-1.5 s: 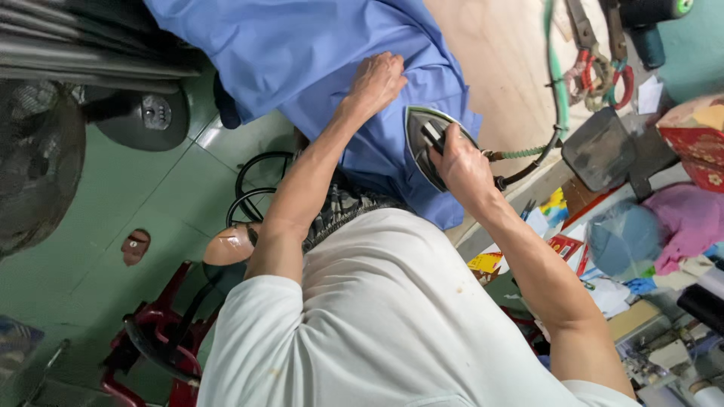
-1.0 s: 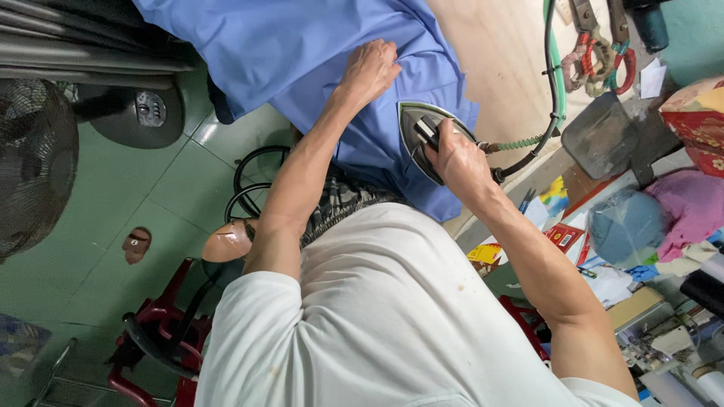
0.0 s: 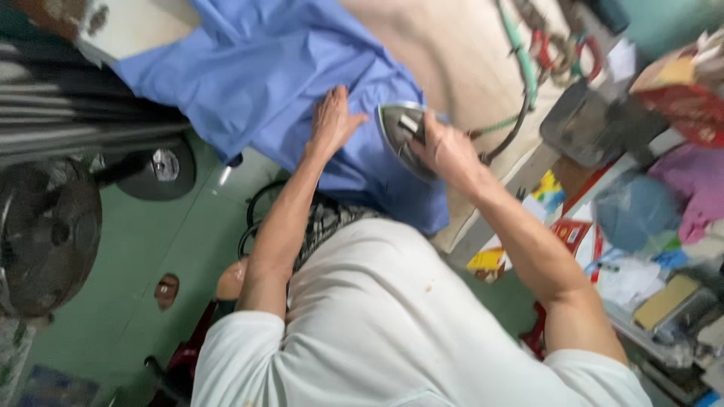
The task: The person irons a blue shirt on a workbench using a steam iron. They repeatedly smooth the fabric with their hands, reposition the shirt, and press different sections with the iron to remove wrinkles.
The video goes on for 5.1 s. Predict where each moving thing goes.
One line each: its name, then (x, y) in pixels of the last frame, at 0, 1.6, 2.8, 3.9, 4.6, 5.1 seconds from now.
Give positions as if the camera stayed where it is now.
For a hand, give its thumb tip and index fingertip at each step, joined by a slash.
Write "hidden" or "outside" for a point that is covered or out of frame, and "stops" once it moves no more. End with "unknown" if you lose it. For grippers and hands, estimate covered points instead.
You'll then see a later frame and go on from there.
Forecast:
steam iron: (412, 139) (576, 160) (511, 153) (437, 128) (449, 131) (427, 149)
left hand: (372, 123)/(351, 99) (374, 88)/(395, 69) (371, 122)/(364, 95) (369, 127)/(361, 92) stops
right hand: (412, 149)/(428, 127) (391, 139)/(403, 108) (512, 134)/(525, 124) (438, 125)/(453, 115) (449, 112)/(465, 113) (424, 157)/(441, 142)

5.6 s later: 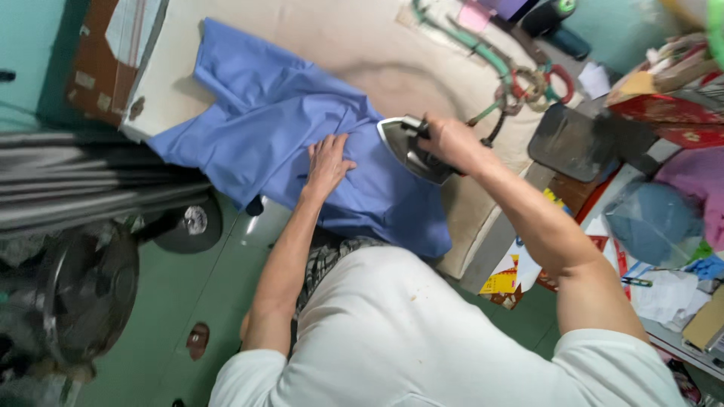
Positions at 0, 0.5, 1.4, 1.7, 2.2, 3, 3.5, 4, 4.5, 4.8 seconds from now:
steam iron: (419, 149) (444, 156) (554, 172) (554, 172) (554, 172) (554, 172) (554, 172) (554, 172) (524, 175) (408, 178)
blue shirt: (303, 138) (303, 138) (324, 148) (323, 150) (313, 153) (313, 153) (313, 146) (307, 151) (302, 146) (297, 147)
left hand: (359, 169)/(350, 135) (356, 169)/(349, 138) (402, 136)/(411, 110) (369, 161)/(381, 141) (370, 195)/(386, 137) (361, 178)/(362, 129) (350, 159)/(338, 152) (355, 160)/(329, 134) (349, 160)/(329, 165) (354, 163)/(338, 166)
right hand: (416, 147)/(427, 130) (440, 146)/(453, 135) (489, 163)/(511, 149) (376, 182)/(406, 151) (371, 165)/(398, 130) (367, 178)/(384, 149) (347, 187)/(353, 147) (551, 152)/(595, 158) (524, 158)/(534, 156) (401, 165)/(415, 153)

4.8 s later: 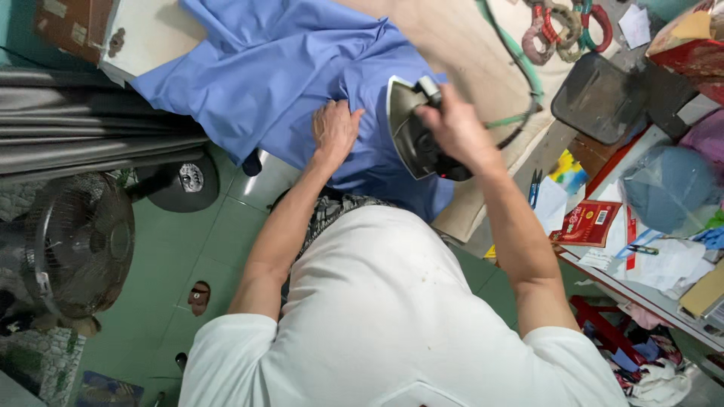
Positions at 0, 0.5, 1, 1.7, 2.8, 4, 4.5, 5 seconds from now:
steam iron: (424, 130) (407, 122) (389, 126) (389, 123) (393, 133) (427, 121) (598, 137) (597, 137)
blue shirt: (303, 90) (295, 85) (293, 88) (297, 91) (296, 91) (310, 78) (314, 93) (325, 100)
left hand: (366, 111)/(348, 115) (368, 78)/(343, 66) (363, 74)/(354, 69) (364, 74)/(357, 71) (371, 86)/(363, 69) (380, 82)/(361, 70) (328, 109)/(319, 92) (406, 135)/(419, 105)
right hand: (420, 113)/(435, 100) (395, 125)/(413, 111) (385, 130)/(402, 117) (391, 131)/(405, 118) (401, 140)/(412, 122) (419, 123)/(436, 106) (598, 96)/(616, 108) (444, 136)/(461, 127)

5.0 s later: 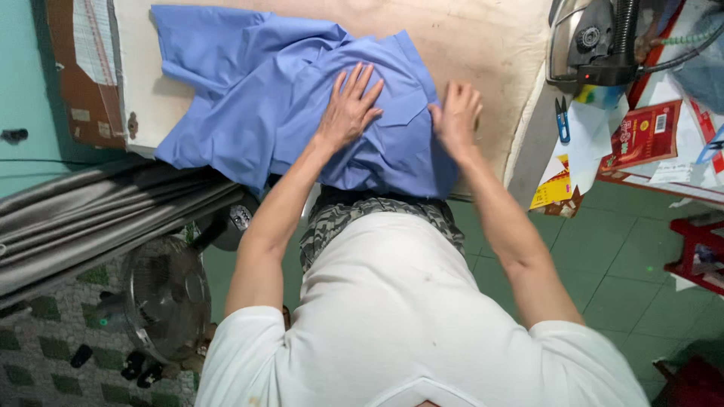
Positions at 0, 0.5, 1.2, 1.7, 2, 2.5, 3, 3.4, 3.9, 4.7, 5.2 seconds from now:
steam iron: (594, 40) (594, 40) (594, 40) (594, 40) (594, 40) (553, 50) (361, 124) (354, 104) (359, 135) (363, 147) (358, 112)
blue shirt: (311, 104) (311, 96) (313, 102) (311, 99) (308, 99) (298, 106) (298, 106) (298, 106) (296, 104) (286, 105) (278, 108)
left hand: (390, 109)/(392, 74) (373, 85)/(372, 43) (359, 110)/(368, 61) (342, 107)/(359, 55) (360, 106)/(358, 61) (361, 108)/(356, 60) (358, 114)/(350, 55) (346, 114)/(332, 67) (328, 93)/(319, 80) (341, 85)/(346, 66) (347, 91)/(353, 58)
right hand: (433, 95)/(449, 79) (387, 94)/(416, 62) (342, 124)/(358, 76) (367, 112)/(387, 67) (593, 3)/outside (565, 7)/outside (375, 111)/(386, 95) (370, 97)/(379, 72) (382, 131)/(391, 115) (384, 154)/(391, 137) (383, 113)/(395, 97)

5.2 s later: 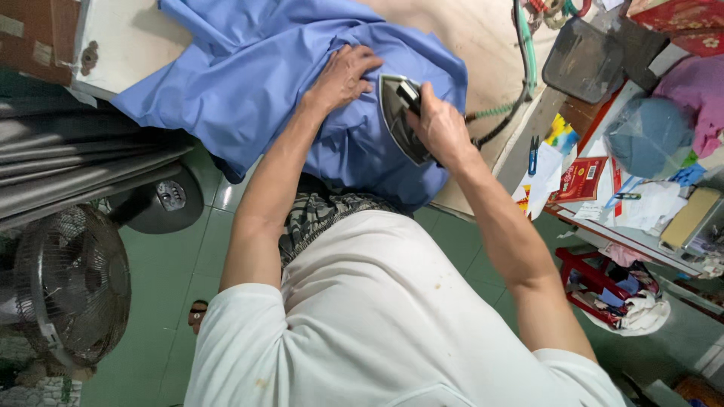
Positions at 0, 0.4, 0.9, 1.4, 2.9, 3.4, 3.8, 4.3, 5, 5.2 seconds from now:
steam iron: (407, 118) (405, 123) (405, 146) (497, 150) (601, 96) (601, 96) (601, 96) (577, 92) (400, 155) (387, 137)
blue shirt: (303, 88) (303, 88) (303, 88) (313, 88) (344, 97) (344, 95) (344, 95) (353, 102) (329, 84) (320, 83)
left hand: (377, 92)/(392, 62) (377, 94)/(393, 59) (373, 87)/(393, 61) (366, 80)/(370, 63) (394, 137)/(394, 104) (391, 132)/(395, 109) (387, 135)/(390, 109) (385, 118)/(389, 100) (388, 89)/(380, 60) (381, 78)/(381, 62)
right hand: (410, 123)/(425, 110) (409, 128)/(420, 111) (404, 155)/(416, 142) (492, 126)/(497, 121) (391, 113)/(428, 79) (380, 125)/(404, 91) (413, 118)/(442, 88) (587, 64)/(621, 69) (395, 149)/(411, 142) (386, 138)/(404, 135)

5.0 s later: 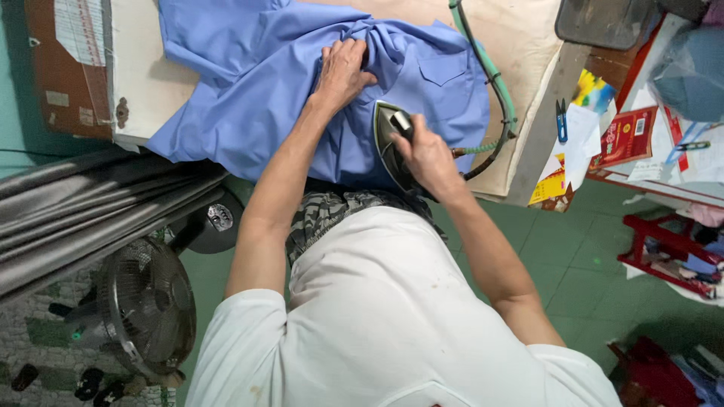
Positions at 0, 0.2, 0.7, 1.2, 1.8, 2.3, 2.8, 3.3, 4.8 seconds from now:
steam iron: (402, 147) (388, 131) (407, 138) (420, 152) (419, 123) (523, 103) (567, 72) stops
blue shirt: (322, 90) (313, 91) (310, 89) (316, 94) (325, 90) (318, 101) (314, 99) (302, 104) (315, 93)
left hand: (382, 83)/(369, 56) (373, 73)/(369, 58) (375, 70)/(371, 52) (371, 73)/(369, 46) (385, 56)/(370, 21) (347, 83)/(338, 61) (356, 132)/(346, 128) (373, 187)/(361, 179) (390, 101)/(375, 68)
right hand: (396, 141)/(413, 132) (388, 132)/(405, 126) (400, 141)/(417, 130) (421, 146)/(436, 137) (418, 118)/(436, 112) (540, 70)/(551, 78) (558, 49)/(601, 29) (430, 177)/(443, 171) (384, 119)/(404, 66)

